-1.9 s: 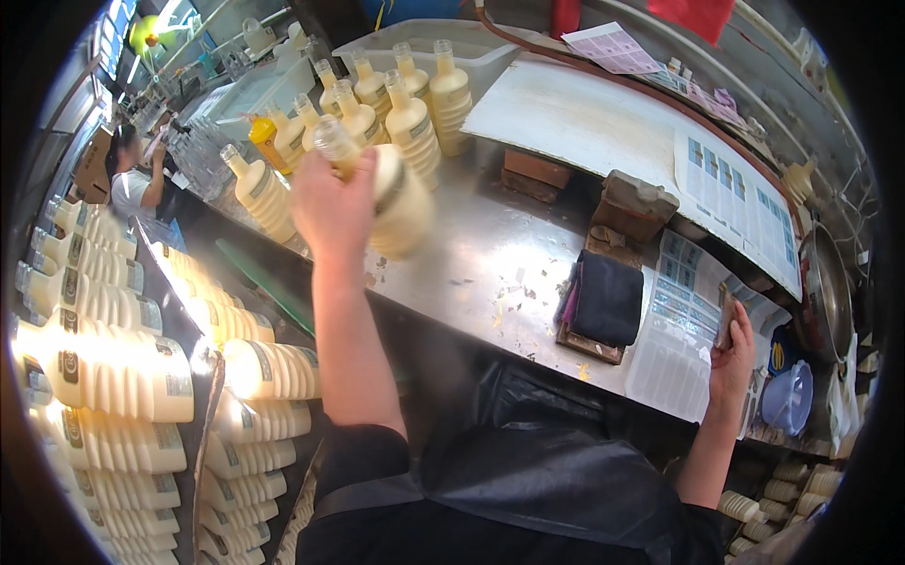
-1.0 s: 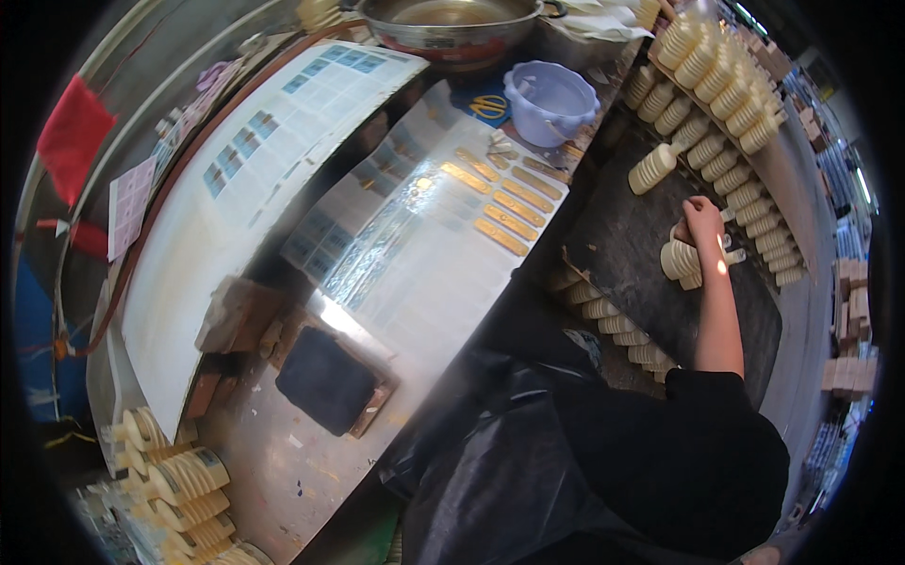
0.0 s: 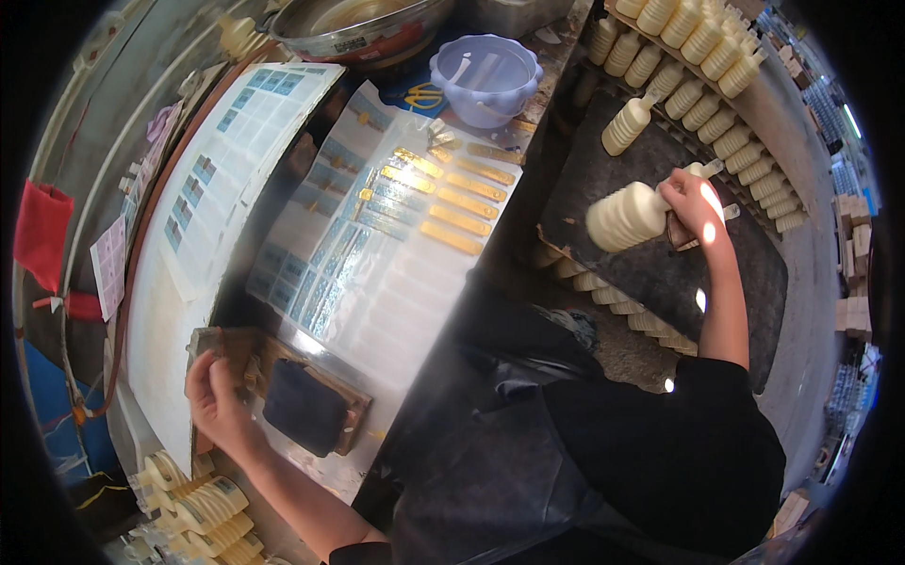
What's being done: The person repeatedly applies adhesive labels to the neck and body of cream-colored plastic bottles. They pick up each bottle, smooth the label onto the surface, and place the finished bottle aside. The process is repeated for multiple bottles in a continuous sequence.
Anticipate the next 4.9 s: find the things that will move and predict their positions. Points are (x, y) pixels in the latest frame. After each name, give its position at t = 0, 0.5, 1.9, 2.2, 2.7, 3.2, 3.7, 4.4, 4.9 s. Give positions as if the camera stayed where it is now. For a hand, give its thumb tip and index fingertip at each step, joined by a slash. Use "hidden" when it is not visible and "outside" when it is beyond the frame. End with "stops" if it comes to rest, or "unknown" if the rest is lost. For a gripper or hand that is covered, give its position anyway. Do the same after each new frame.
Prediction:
cream ribbed bottle: (632, 215) (422, 373) (283, 393) (269, 401) (270, 392) (267, 390) (229, 406) stops
flat brown scraper: (680, 233) (446, 259) hidden hidden (419, 214) (482, 239) (441, 283) (365, 364) (289, 367)
gold label strip: (451, 237) (451, 237) (451, 237) (451, 237) (451, 237) (451, 237) (458, 237) (271, 368) (222, 377)
left hand: (217, 363)/(210, 351) (403, 447)/(351, 305) (276, 428)/(258, 416) (259, 433)/(248, 411) (256, 425)/(246, 404) (257, 423)/(239, 412) (308, 380)/(288, 368) (268, 381)/(260, 380) (216, 403)/(222, 406)
right hand: (662, 188)/(671, 192) (281, 285)/(328, 253) (324, 19)/(343, 21) outside (345, 231)/(370, 228) (432, 214)/(428, 209) (493, 248)/(484, 242) (293, 357)/(277, 345) (229, 359)/(242, 354)

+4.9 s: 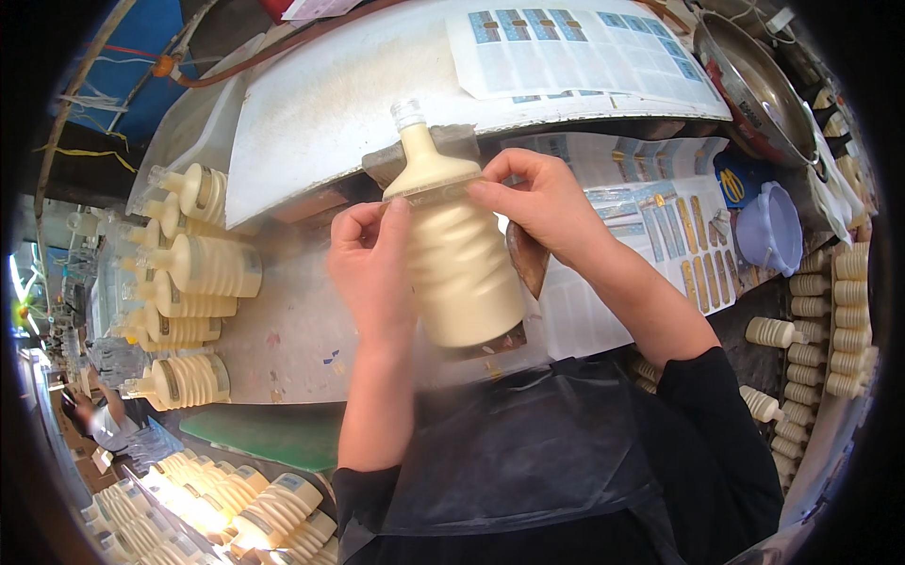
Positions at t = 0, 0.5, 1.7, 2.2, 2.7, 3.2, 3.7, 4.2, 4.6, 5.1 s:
cream ribbed bottle: (455, 251) (455, 237) (468, 237) (467, 236) (466, 237) (461, 241) (465, 239) (458, 244) stops
flat brown scraper: (529, 258) (522, 260) (520, 264) (519, 255) (519, 255) (507, 158) (500, 180) (483, 179) (503, 167) (515, 235)
left hand: (396, 203)/(392, 210) (381, 203)/(372, 192) (419, 194)/(389, 183) (425, 193)/(391, 183) (424, 191)/(392, 182) (405, 192)/(391, 181) (419, 190)/(391, 178) (372, 197)/(385, 182) (382, 197)/(405, 185) (377, 195)/(416, 191)
right hand: (473, 186)/(483, 194) (465, 189)/(477, 196) (466, 189)/(472, 192) (460, 180)/(463, 175) (461, 182)/(464, 176) (506, 145)/(497, 127) (503, 171)/(509, 140) (485, 187)/(482, 159) (508, 156)/(503, 143) (465, 170)/(451, 168)

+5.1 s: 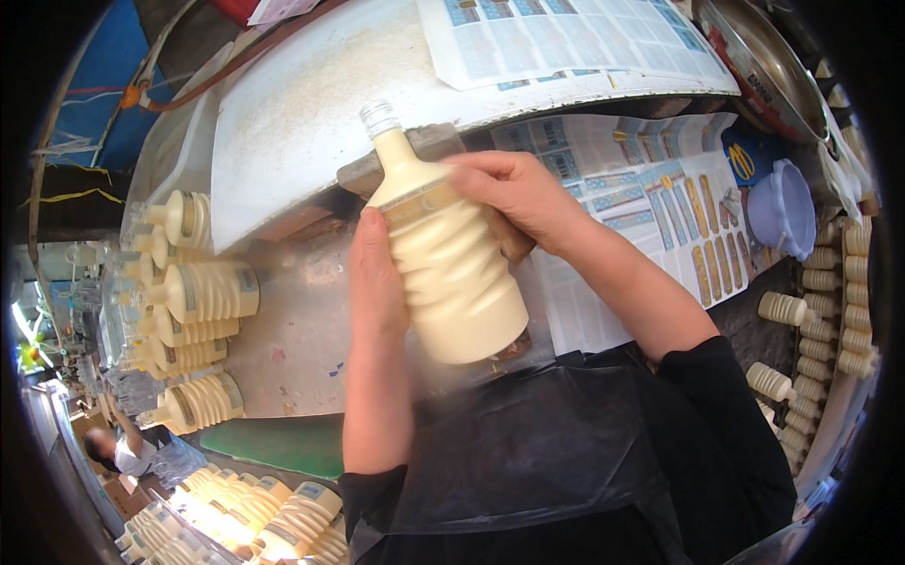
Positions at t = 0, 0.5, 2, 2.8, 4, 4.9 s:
cream ribbed bottle: (450, 261) (448, 263) (457, 258) (462, 260) (459, 278) (451, 258)
flat brown scraper: (512, 237) (518, 246) (523, 236) (386, 251) (359, 160) (418, 156)
gold label strip: (421, 202) (424, 203) (439, 202) (448, 195) hidden (415, 208)
left hand: (359, 207)/(402, 195) (343, 211)/(414, 190) (388, 205)/(404, 188) (370, 214)/(398, 187) (356, 220)/(400, 189) (464, 267)/(384, 208)
right hand: (451, 173)/(437, 169) (451, 183)/(446, 171) (462, 181)/(454, 168) (440, 277)/(407, 265) (393, 177)/(374, 137) (438, 160)/(425, 119)

